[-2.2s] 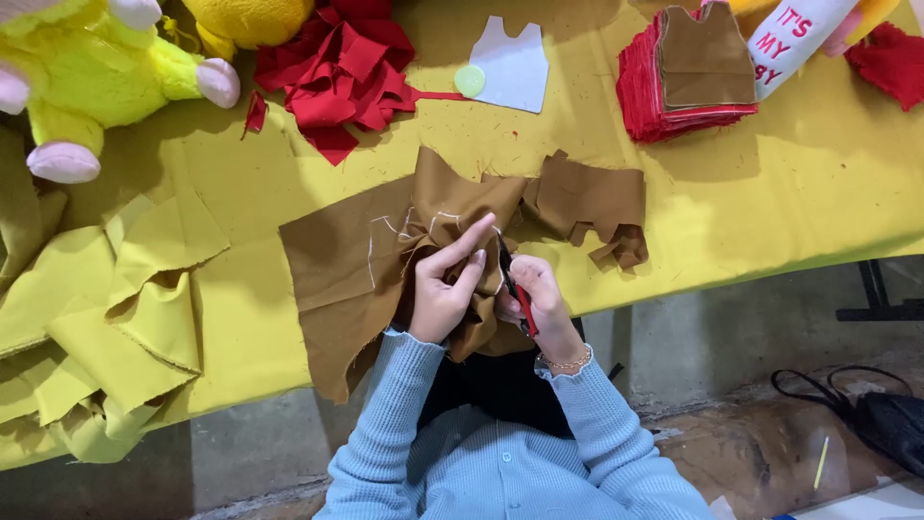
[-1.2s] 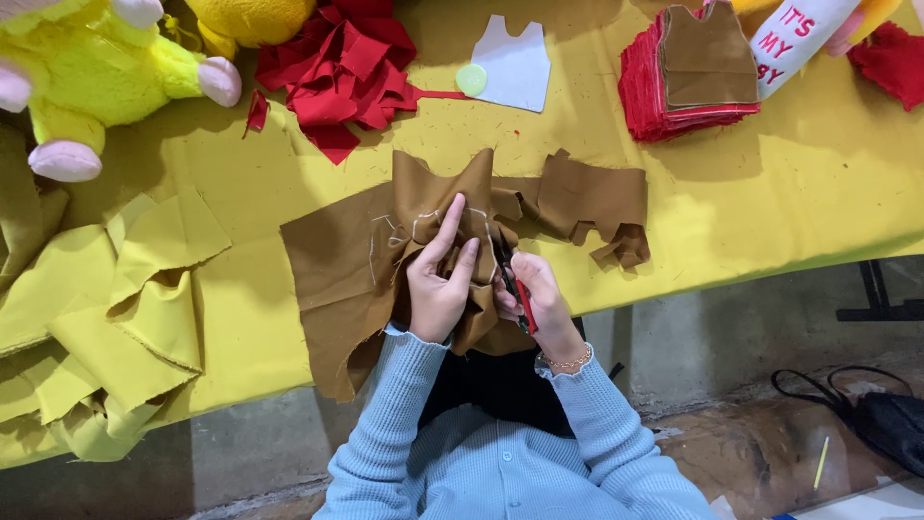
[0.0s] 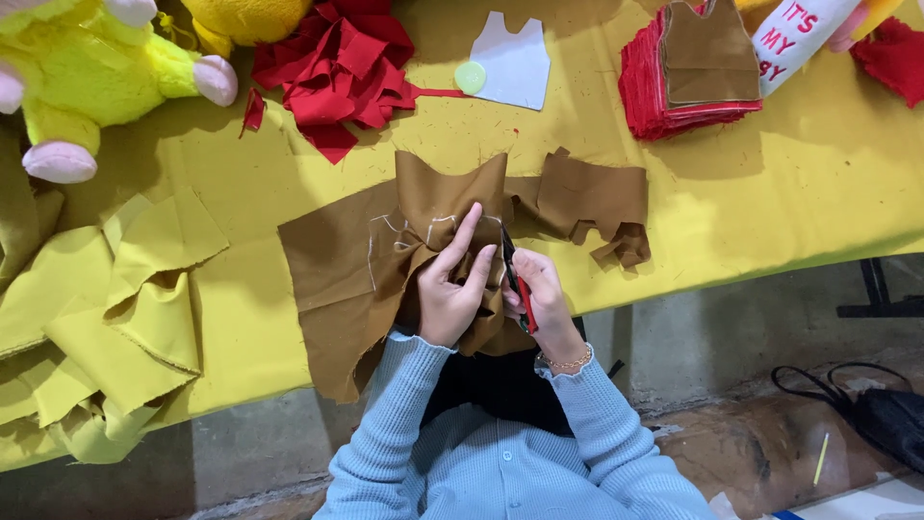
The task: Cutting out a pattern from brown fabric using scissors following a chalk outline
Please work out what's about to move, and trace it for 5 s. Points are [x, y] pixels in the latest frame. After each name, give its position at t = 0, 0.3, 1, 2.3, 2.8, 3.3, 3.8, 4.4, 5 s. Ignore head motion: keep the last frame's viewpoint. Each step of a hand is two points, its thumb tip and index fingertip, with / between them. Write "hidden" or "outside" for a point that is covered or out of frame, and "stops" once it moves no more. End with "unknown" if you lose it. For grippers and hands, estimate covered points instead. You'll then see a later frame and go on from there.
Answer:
left hand: [490, 249]/[478, 207] [493, 247]/[495, 227] [490, 245]/[468, 203] [499, 248]/[476, 203] [500, 247]/[476, 201] [502, 248]/[478, 200] [500, 251]/[482, 206] stops

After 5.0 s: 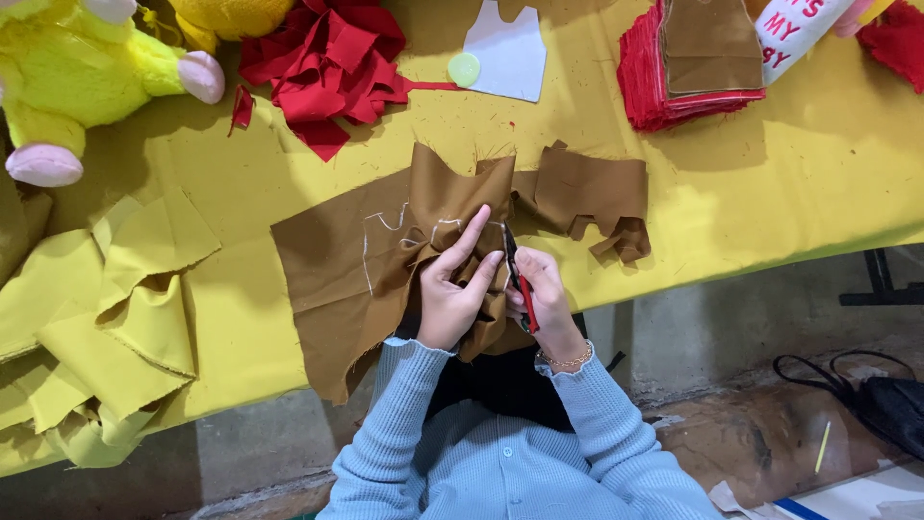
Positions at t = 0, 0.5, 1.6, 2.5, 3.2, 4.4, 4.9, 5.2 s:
red-handled snip scissors: [521, 282] [521, 282] [519, 284] [507, 297] stops
left hand: [500, 253]/[483, 205] [501, 254]/[484, 207] [462, 240]/[454, 194] [462, 255]/[468, 212] [469, 257]/[467, 199] [474, 262]/[469, 199] stops
right hand: [517, 247]/[515, 280] [519, 246]/[518, 281] [521, 252]/[492, 272] [498, 270]/[485, 302] [495, 263]/[488, 295] stops

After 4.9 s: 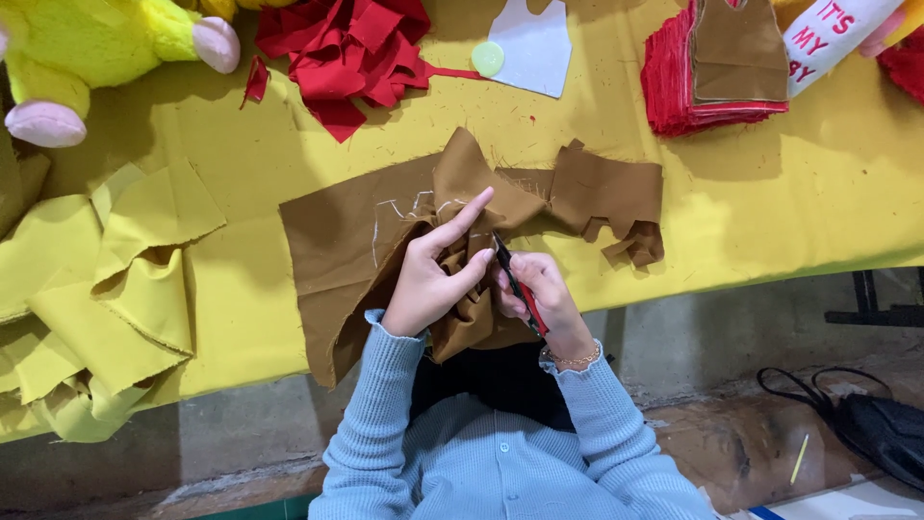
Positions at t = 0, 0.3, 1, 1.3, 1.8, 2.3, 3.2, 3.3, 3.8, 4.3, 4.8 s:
left hand: [491, 253]/[492, 188] [494, 257]/[496, 193] [488, 254]/[487, 181] [491, 255]/[488, 181] [493, 257]/[485, 180] [492, 244]/[475, 175] stops

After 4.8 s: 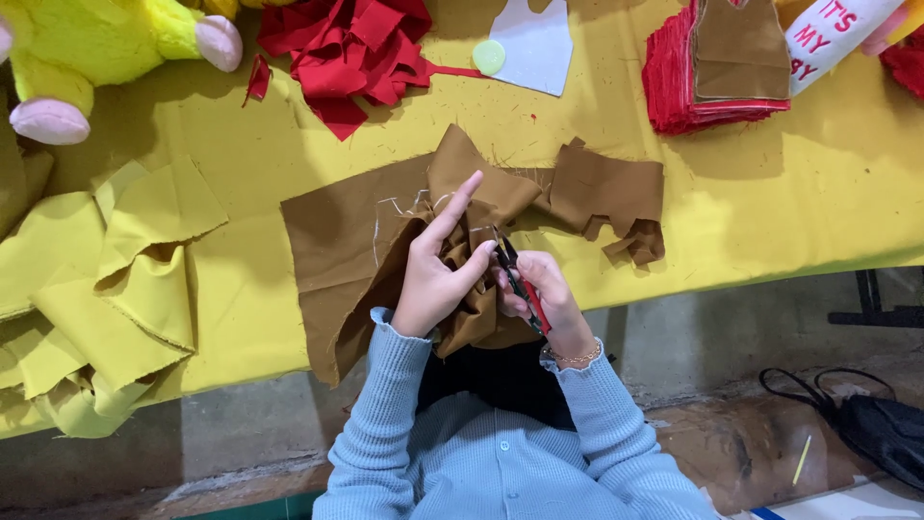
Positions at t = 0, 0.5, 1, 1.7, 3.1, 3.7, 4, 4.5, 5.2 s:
brown fabric with chalk outlines: [410, 238] [412, 240] [412, 240] [406, 240] [404, 225] [408, 229] [411, 230] [414, 225] [414, 217]
red-handled snip scissors: [523, 282] [524, 282] [525, 280] [520, 286] [578, 258] [577, 261] [573, 262] [554, 262] [569, 237]
left hand: [491, 243]/[476, 169] [497, 250]/[483, 173] [500, 248]/[481, 171] [468, 236]/[465, 175] [434, 228]/[369, 153] [446, 256]/[409, 191] [371, 286]/[304, 263] [492, 259]/[477, 231] [488, 244]/[469, 215]
right hand: [519, 258]/[500, 285] [517, 254]/[502, 281] [521, 253]/[509, 276] [514, 258]/[498, 286] [568, 231]/[543, 245] [564, 231]/[547, 244] [564, 233]/[538, 242] [533, 271]/[529, 256] [555, 225]/[551, 210]

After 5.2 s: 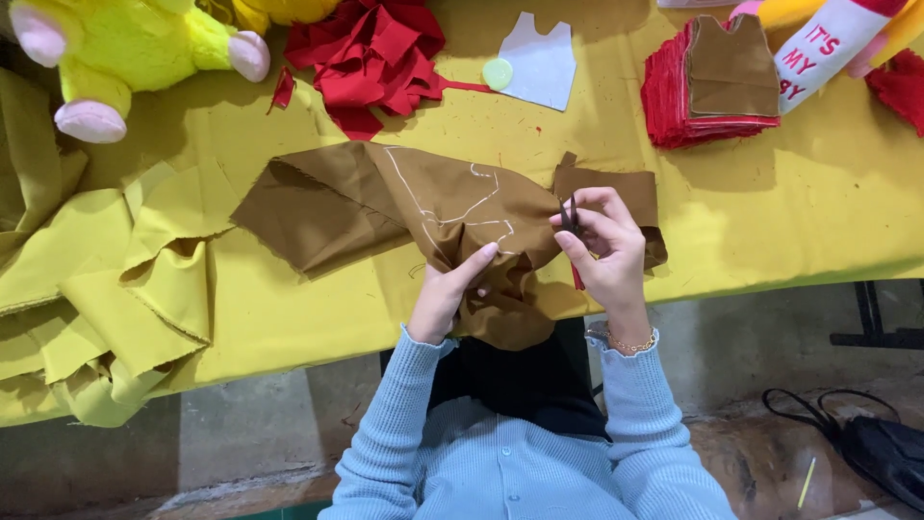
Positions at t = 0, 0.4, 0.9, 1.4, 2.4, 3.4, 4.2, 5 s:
red-handled snip scissors: [573, 241] [595, 245] [536, 270] [552, 303] stops
left hand: [495, 249]/[477, 222] [484, 258]/[469, 230] [498, 256]/[468, 223] [483, 251]/[461, 226] [473, 250]/[471, 243] [501, 275]/[476, 233] [506, 274]/[489, 237] [503, 275]/[499, 255]
right hand: [560, 230]/[556, 216] [600, 256]/[575, 229] [532, 255]/[512, 249] [547, 289]/[535, 310] [532, 287]/[524, 311] [537, 277]/[527, 302] [534, 283]/[528, 305] [529, 285]/[526, 311]

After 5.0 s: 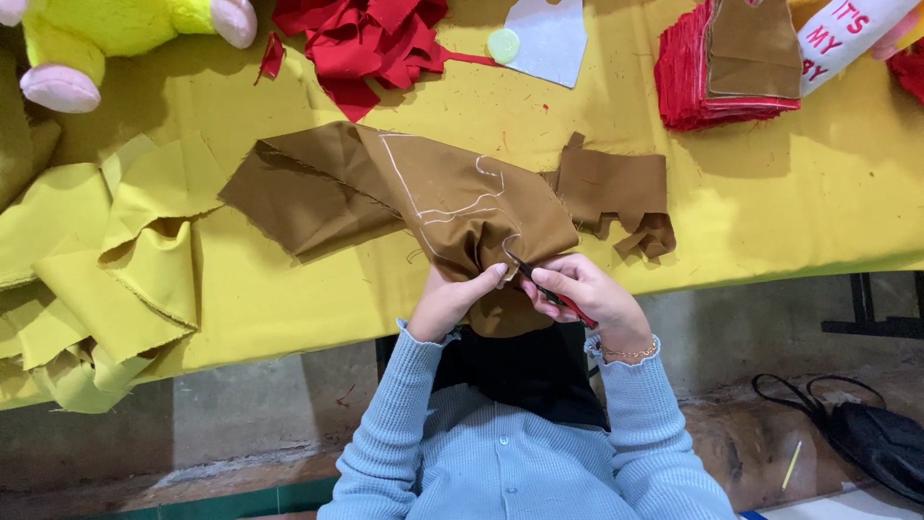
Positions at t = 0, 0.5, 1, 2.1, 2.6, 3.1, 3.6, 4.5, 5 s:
left hand: [506, 260]/[502, 239] [510, 256]/[506, 253] [514, 259]/[509, 256] [517, 275]/[514, 260] [518, 275]/[514, 269] [514, 278]/[512, 279] [510, 278]/[509, 282] [496, 240]/[466, 202] [516, 256]/[495, 216]

